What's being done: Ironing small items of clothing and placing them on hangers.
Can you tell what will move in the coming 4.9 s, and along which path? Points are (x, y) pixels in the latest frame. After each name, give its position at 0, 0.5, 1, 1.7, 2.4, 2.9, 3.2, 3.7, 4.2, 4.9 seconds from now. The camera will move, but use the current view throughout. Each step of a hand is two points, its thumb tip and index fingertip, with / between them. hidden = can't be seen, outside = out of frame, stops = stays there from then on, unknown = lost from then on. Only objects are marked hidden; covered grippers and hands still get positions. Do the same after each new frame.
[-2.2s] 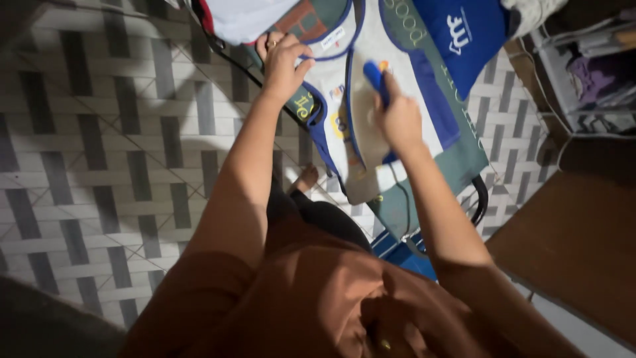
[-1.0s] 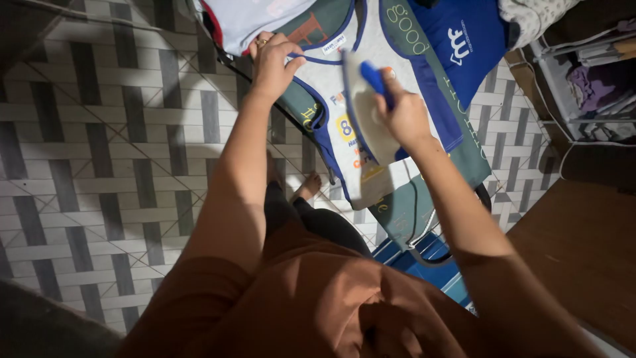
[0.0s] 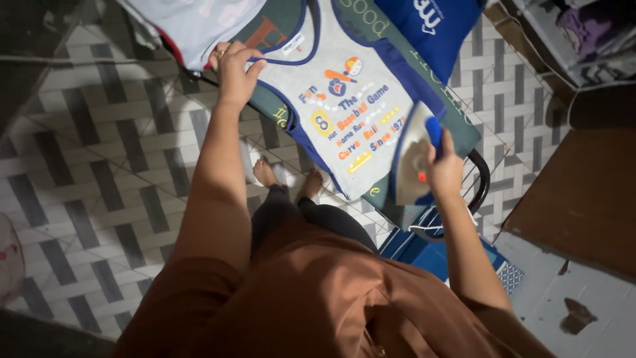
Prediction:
blue and white iron: (419, 156) (405, 122) (475, 187) (493, 221) (394, 148) (374, 115) (376, 130) (387, 155) (387, 162) (406, 187)
grey tank top with navy trim: (346, 104) (361, 108) (379, 108) (429, 103) (395, 104) (392, 101) (390, 100) (397, 94) (391, 94) (396, 102)
left hand: (266, 65)/(261, 60) (376, 74)/(386, 54) (394, 79)/(405, 48) (471, 84)/(482, 58) (317, 40)/(306, 34) (309, 39)/(304, 34) (307, 37)/(302, 36) (339, 106)/(331, 103) (338, 116)/(333, 110) (331, 112)/(323, 110)
right hand: (427, 144)/(442, 126) (418, 120)/(439, 96) (492, 178)/(513, 170) (503, 222)/(520, 208) (391, 142)/(391, 115) (366, 101)/(366, 73) (376, 130)/(379, 102) (390, 160)/(397, 133) (390, 167)/(394, 141) (400, 185)/(406, 161)

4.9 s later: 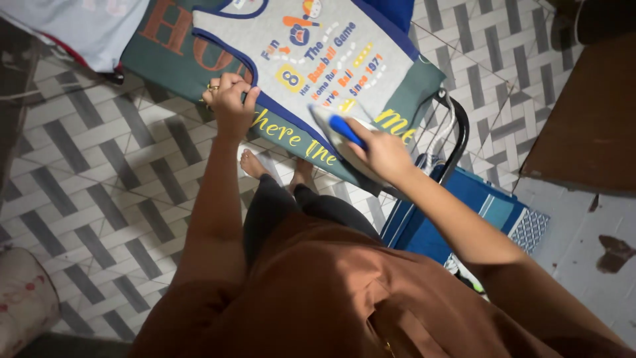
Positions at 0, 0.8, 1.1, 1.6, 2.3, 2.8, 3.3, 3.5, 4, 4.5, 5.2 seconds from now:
blue and white iron: (356, 144) (363, 81) (354, 78) (439, 107) (448, 137) (443, 132) stops
grey tank top with navy trim: (320, 58) (319, 58) (315, 53) (323, 58) (347, 56) (333, 48) (328, 46) (327, 50) (349, 13) outside (357, 43)
left hand: (260, 91)/(251, 92) (329, 142)/(326, 131) (304, 73)/(289, 36) (309, 77)/(299, 39) (412, 115)/(410, 75) (264, 29)/outside (263, 70)/(251, 62) (298, 106)/(278, 80) (313, 17)/(301, 17) outside (316, 79)/(313, 52)
right hand: (347, 144)/(346, 117) (360, 74)/(367, 38) (346, 74)/(347, 41) (443, 104)/(454, 80) (449, 130)/(465, 115) (382, 94)/(399, 82) (365, 134)/(381, 134) (373, 135)/(383, 135) (427, 80)/(437, 80) outside (389, 131)/(394, 124)

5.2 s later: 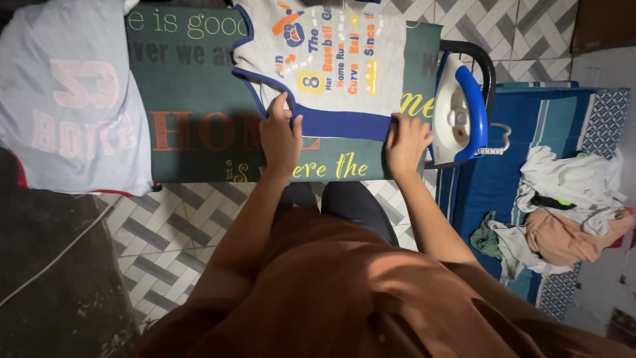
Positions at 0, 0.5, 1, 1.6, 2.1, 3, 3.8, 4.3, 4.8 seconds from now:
blue and white iron: (460, 111) (460, 123) (340, 156) (341, 153) (429, 165) (334, 150) (402, 162) (345, 150) (463, 141)
grey tank top with navy trim: (323, 65) (323, 77) (317, 79) (318, 82) (320, 85) (311, 75) (307, 84) (307, 74) (313, 73)
left hand: (301, 118)/(287, 97) (302, 132)/(293, 117) (291, 136)/(284, 132) (290, 136)/(281, 134) (284, 135)/(285, 123) (289, 139)/(271, 127) (270, 134)/(259, 141) (259, 125)/(253, 128) (306, 131)/(292, 114)
right hand: (395, 124)/(397, 115) (470, 107)/(483, 93) (347, 147)/(340, 123) (342, 142)/(336, 119) (426, 152)/(426, 126) (336, 141)/(326, 117) (397, 147)/(393, 121) (334, 144)/(330, 122) (460, 124)/(475, 104)

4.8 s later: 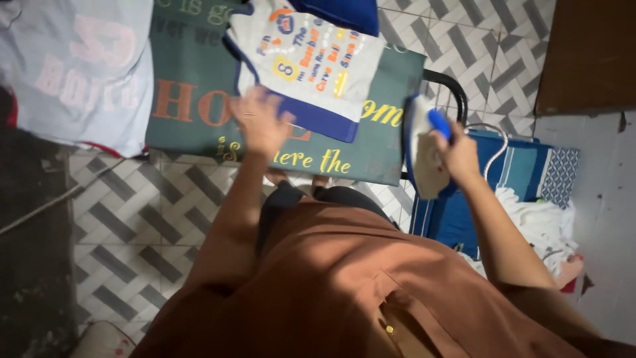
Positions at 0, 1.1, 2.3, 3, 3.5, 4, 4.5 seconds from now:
blue and white iron: (429, 147) (426, 127) stops
grey tank top with navy trim: (306, 70) (348, 102) (305, 121) (314, 88) (311, 86) outside (305, 61)
left hand: (292, 121)/(282, 104) (287, 126)/(282, 105) (262, 56)/(254, 51) (270, 49)/(269, 40) (302, 129)/(294, 107) unknown
right hand: (428, 133)/(441, 119) (368, 195)/(368, 176) (386, 101)/(394, 102) (398, 83)/(404, 83) (380, 141)/(386, 146) outside (371, 138)/(371, 142)

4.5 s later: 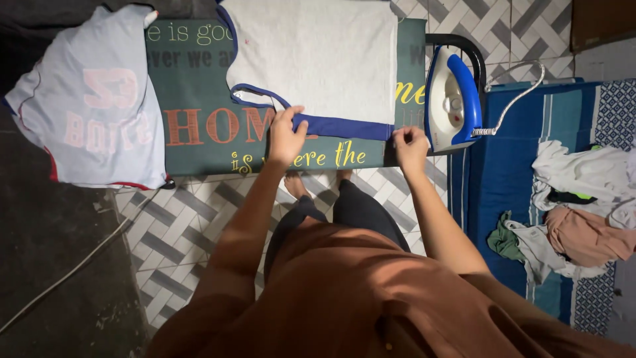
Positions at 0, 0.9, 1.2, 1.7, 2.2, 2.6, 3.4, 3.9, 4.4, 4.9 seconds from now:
blue and white iron: (454, 100) (454, 100) (454, 100) (446, 106) (315, 120) (325, 143) (447, 157) (284, 127) (261, 117) (395, 82)
grey tank top with navy trim: (316, 65) (319, 82) (316, 85) (315, 93) (314, 91) (315, 99) (311, 103) (307, 107) (295, 98) (296, 100)
left hand: (306, 121)/(302, 105) (243, 131)/(243, 118) (315, 139)/(300, 119) (304, 150)/(302, 141) (302, 156)/(296, 140) (298, 155)/(294, 146) (293, 162)/(290, 154) (229, 115)/(222, 116) (214, 113)/(212, 118) (212, 108)/(207, 115)
right hand: (397, 128)/(399, 131) (395, 144)/(402, 145) (393, 143)/(400, 145) (451, 105)/(473, 89) (321, 121)/(329, 94) (330, 148)/(332, 125) (445, 153)/(454, 131) (281, 128)/(277, 102) (266, 123)/(264, 99) (400, 74)/(415, 53)

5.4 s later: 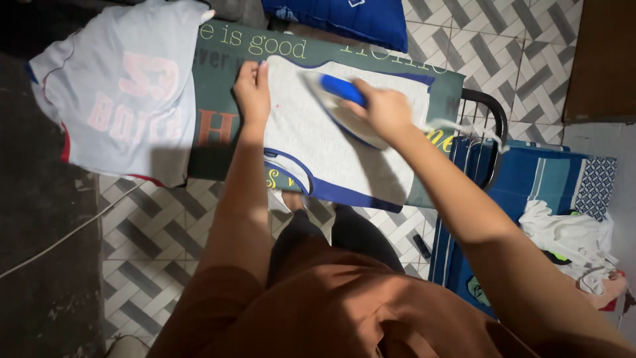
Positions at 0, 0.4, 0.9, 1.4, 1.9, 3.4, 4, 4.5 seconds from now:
blue and white iron: (350, 107) (381, 107) (460, 102) (332, 118) (446, 144) (444, 150) (502, 189) (444, 125)
grey tank top with navy trim: (343, 131) (341, 129) (344, 125) (351, 130) (346, 127) (351, 125) (364, 114) (359, 108)
left hand: (268, 63)/(264, 69) (260, 62)/(256, 63) (263, 62)/(260, 65) (278, 103)/(267, 111) (275, 101)/(265, 108) (397, 149)/(406, 122) (436, 68)/(434, 52) (406, 136)/(414, 108)
right hand: (345, 106)/(353, 82) (378, 102)/(391, 79) (469, 92)/(487, 80) (332, 121)/(341, 101) (451, 138)/(469, 124) (449, 149)/(463, 125) (513, 196)/(533, 180) (443, 137)/(453, 113)

